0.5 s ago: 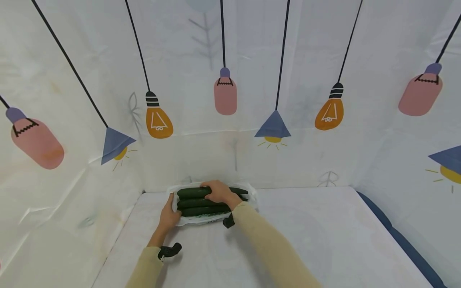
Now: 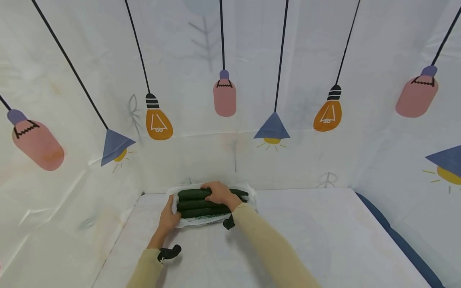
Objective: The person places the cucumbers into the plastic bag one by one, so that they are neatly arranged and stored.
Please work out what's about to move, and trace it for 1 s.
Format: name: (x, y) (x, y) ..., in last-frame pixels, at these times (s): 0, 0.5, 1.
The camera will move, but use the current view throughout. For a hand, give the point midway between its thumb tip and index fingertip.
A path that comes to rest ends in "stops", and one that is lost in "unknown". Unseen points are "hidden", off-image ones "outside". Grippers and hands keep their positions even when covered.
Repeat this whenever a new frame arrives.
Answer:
right hand: (201, 196) (202, 194) (218, 188)

